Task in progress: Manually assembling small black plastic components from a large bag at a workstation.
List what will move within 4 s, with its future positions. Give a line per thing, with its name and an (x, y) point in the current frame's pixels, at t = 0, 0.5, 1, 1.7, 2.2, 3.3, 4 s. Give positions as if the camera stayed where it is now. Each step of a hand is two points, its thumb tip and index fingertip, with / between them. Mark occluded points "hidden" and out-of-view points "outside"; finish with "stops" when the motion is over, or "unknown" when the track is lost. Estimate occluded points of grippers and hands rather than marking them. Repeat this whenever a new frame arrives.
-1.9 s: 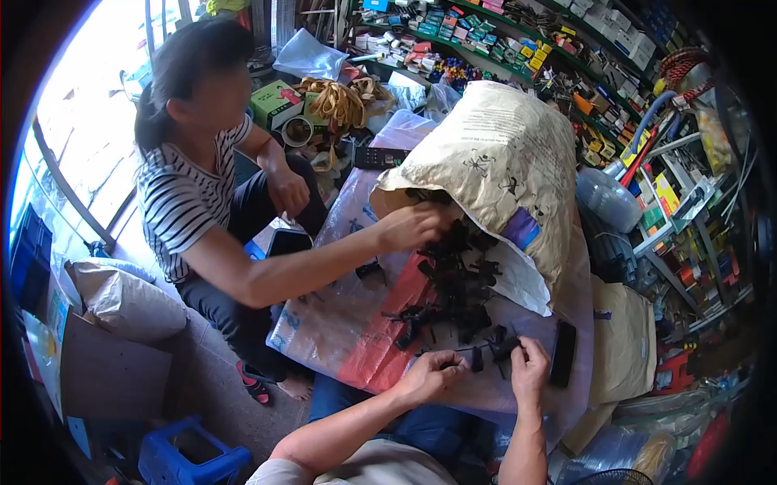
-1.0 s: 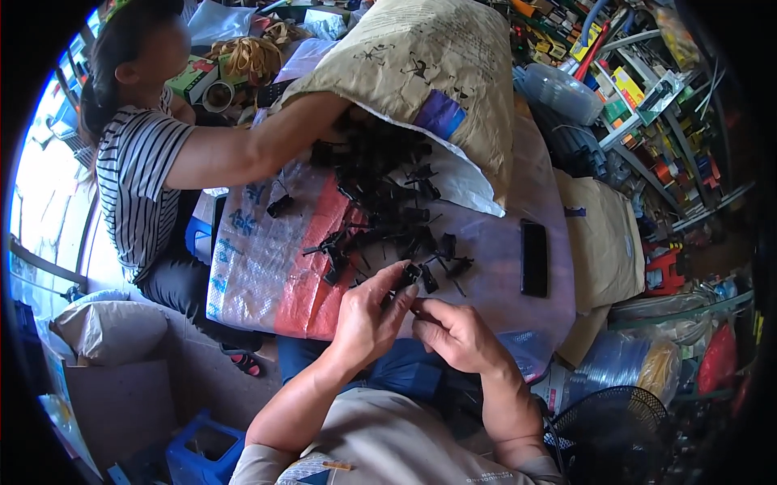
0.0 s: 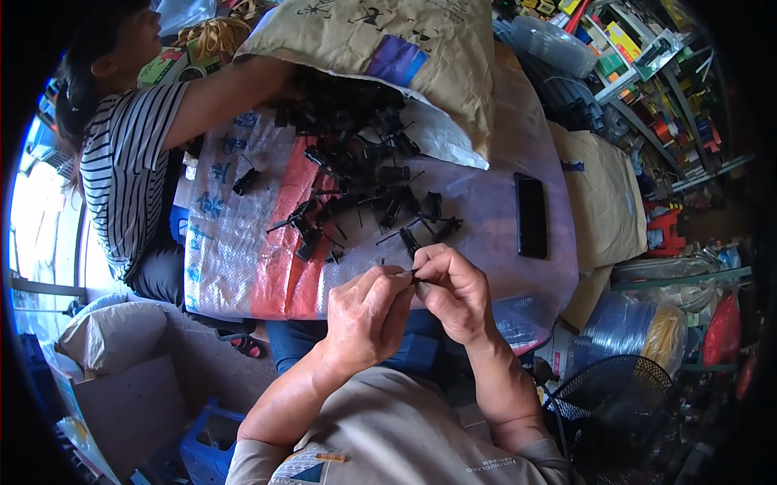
black plastic component: (409, 278) (401, 276) (410, 308) (352, 287) (391, 294) hidden hidden
black plastic component: (409, 241) (409, 241) (409, 241) (421, 242) (434, 274) (427, 293) (393, 297)
left hand: (401, 290)/(407, 279) (388, 278)/(399, 256) (417, 322)/(416, 295) (355, 261)/(361, 253) (430, 299)/(415, 268) (417, 287)/(425, 285) (399, 266)/(411, 262)
right hand: (421, 288)/(421, 279) (429, 316)/(430, 304) (428, 316)/(428, 309) (426, 256)/(432, 239) (454, 273)/(446, 263) (436, 300)/(433, 295) (459, 266)/(468, 250)

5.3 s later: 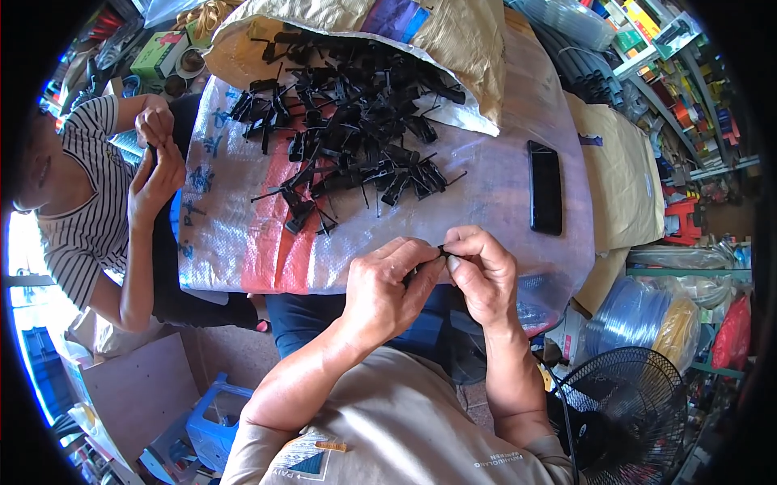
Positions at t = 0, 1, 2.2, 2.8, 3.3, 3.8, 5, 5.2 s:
black plastic component: (431, 257) (418, 271) (349, 237) hidden hidden hidden hidden hidden
black plastic component: hidden hidden (425, 179) (390, 223) (397, 231) (414, 252) (411, 265) (401, 257)
left hand: (435, 267)/(434, 255) (421, 289)/(420, 264) (331, 186)/(359, 191) (364, 243)/(351, 216) (392, 250)/(390, 236) (414, 272)/(404, 255) (397, 267)/(401, 260) (401, 269)/(395, 256)
right hand: (452, 260)/(450, 251) (440, 279)/(440, 272) (451, 186)/(445, 177) (422, 238)/(416, 235) (419, 254)/(422, 246) (426, 262)/(432, 261) (431, 256)/(426, 251) (420, 255)/(418, 249)

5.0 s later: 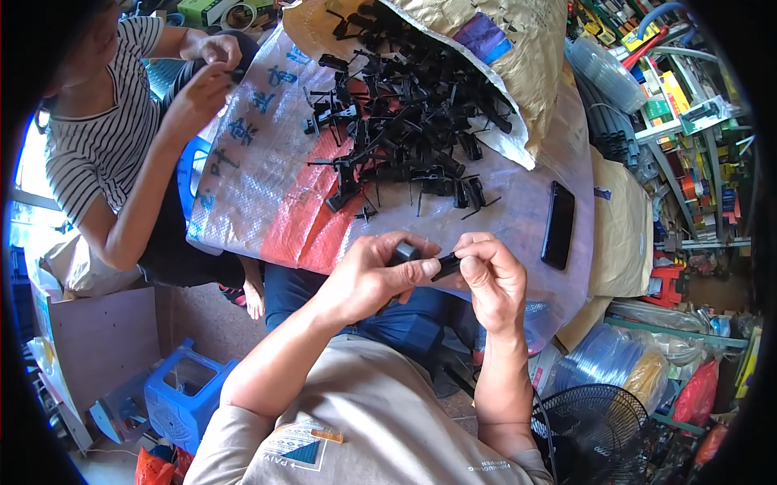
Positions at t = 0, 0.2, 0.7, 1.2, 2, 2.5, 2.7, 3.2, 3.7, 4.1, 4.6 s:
black plastic component: (446, 266) (436, 256) (431, 257) (326, 314) hidden hidden hidden hidden hidden hidden hidden
black plastic component: (476, 193) (476, 193) (476, 193) (476, 193) (470, 192) (517, 212) (475, 243) (460, 256) (447, 254) (438, 260) (449, 267)
left hand: (434, 264)/(433, 259) (435, 267)/(429, 255) (424, 268)/(418, 258) (300, 309)/(309, 300) (301, 307)/(313, 288) (439, 254)/(438, 236) (449, 276)/(445, 221) (451, 285)/(449, 255) (444, 266)/(445, 249) (440, 269)/(438, 260) (438, 274)/(441, 264)
right hand: (466, 261)/(462, 256) (455, 258)/(454, 253) (450, 263)/(449, 255) (341, 330)/(347, 309) (463, 199)/(475, 190) (510, 230)/(526, 215) (490, 255)/(492, 239) (480, 267)/(474, 246) (463, 263)/(460, 251) (455, 271)/(451, 257) (453, 278)/(455, 276)

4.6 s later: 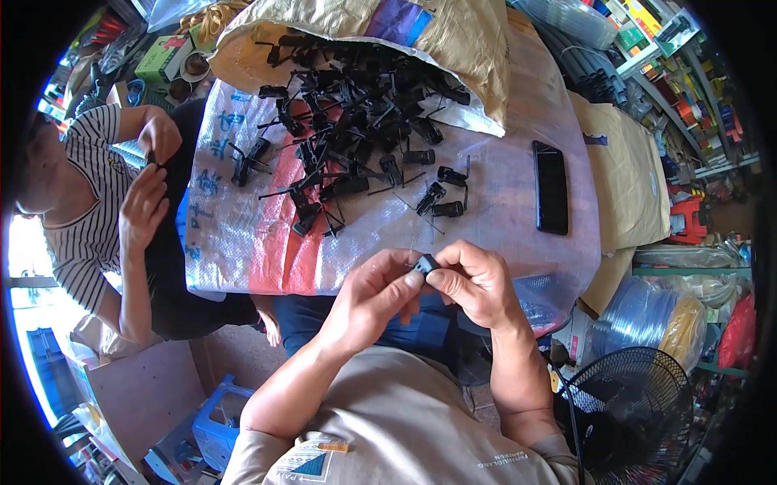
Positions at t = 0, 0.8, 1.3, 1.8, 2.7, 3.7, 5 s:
black plastic component: (425, 266) (384, 264) (352, 271) hidden hidden hidden hidden
black plastic component: (430, 199) (424, 201) (404, 212) (404, 243) (423, 263) (355, 269) hidden
black plastic component: (448, 209) (448, 209) (448, 209) (448, 209) (448, 209) (452, 213) (425, 255)
left hand: (414, 275)/(420, 263) (379, 257)/(396, 237) (366, 243)/(367, 238) (419, 259)/(406, 232) (414, 269)/(421, 262) (371, 224)/(358, 236) (426, 271)/(424, 269)
right hand: (432, 276)/(436, 272) (442, 197)/(432, 173) (426, 214)/(417, 197) (434, 242)/(425, 228) (432, 271)/(434, 268) (466, 217)/(460, 206) (439, 265)/(437, 254)

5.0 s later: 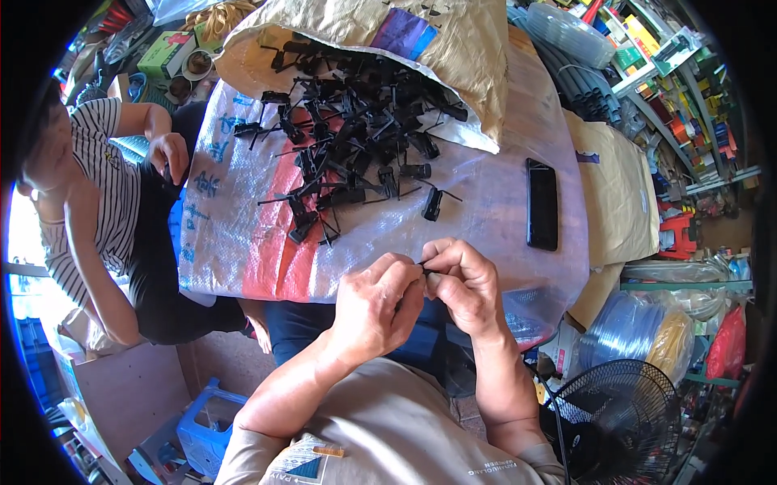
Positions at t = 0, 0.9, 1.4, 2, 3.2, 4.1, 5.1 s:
black plastic component: (419, 268) (403, 270) (365, 266) hidden hidden hidden hidden
black plastic component: (433, 202) (433, 202) (433, 202) (453, 251) (425, 250) (412, 232) hidden
left hand: (419, 283)/(418, 281) (414, 286)/(408, 252) (369, 227)/(387, 230) (409, 259)/(406, 248) (428, 253)/(427, 244) (418, 245)/(415, 220) (251, 291)/(252, 291)
right hand: (432, 277)/(430, 267) (421, 277)/(418, 270) (424, 224)/(452, 205) (456, 259)/(460, 244) (444, 249)/(439, 234) (434, 236)/(429, 234) (430, 161)/(428, 142)

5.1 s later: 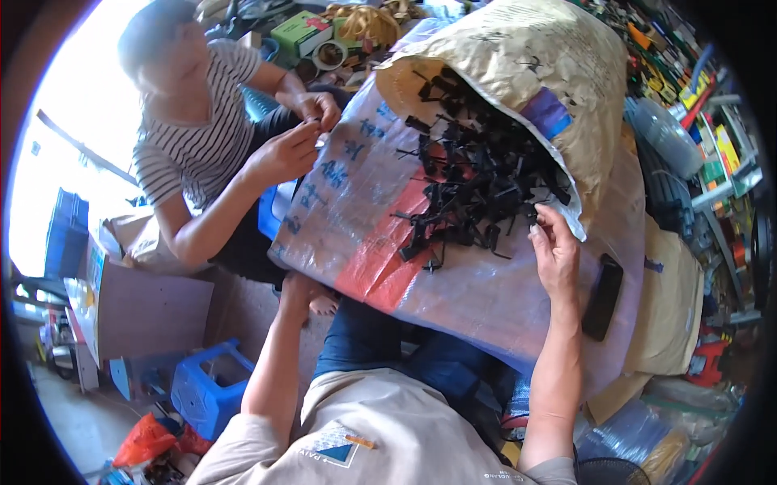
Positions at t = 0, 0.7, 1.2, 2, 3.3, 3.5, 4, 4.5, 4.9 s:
black plastic component: (533, 216) (542, 238) (541, 227) (535, 232) (507, 205) (494, 226) hidden hidden hidden
black plastic component: hidden hidden hidden hidden (534, 218) (558, 211) (541, 226) (532, 227) (539, 229)
left hand: (319, 279)/(319, 278) (539, 262)/(544, 220) (534, 233)/(537, 227) (532, 237)/(529, 233) (514, 210)/(519, 204) (509, 198)/(510, 210) (539, 238)/(534, 221) (528, 235)/(529, 229) (531, 221)/(531, 222)
right hand: (533, 228)/(537, 211) (556, 216)/(552, 220) (553, 229)/(548, 224) (544, 238)/(539, 229) (536, 234)/(551, 214) (558, 221)/(564, 211) (562, 230)/(553, 218) (542, 236)/(538, 225) (547, 240)/(544, 232)

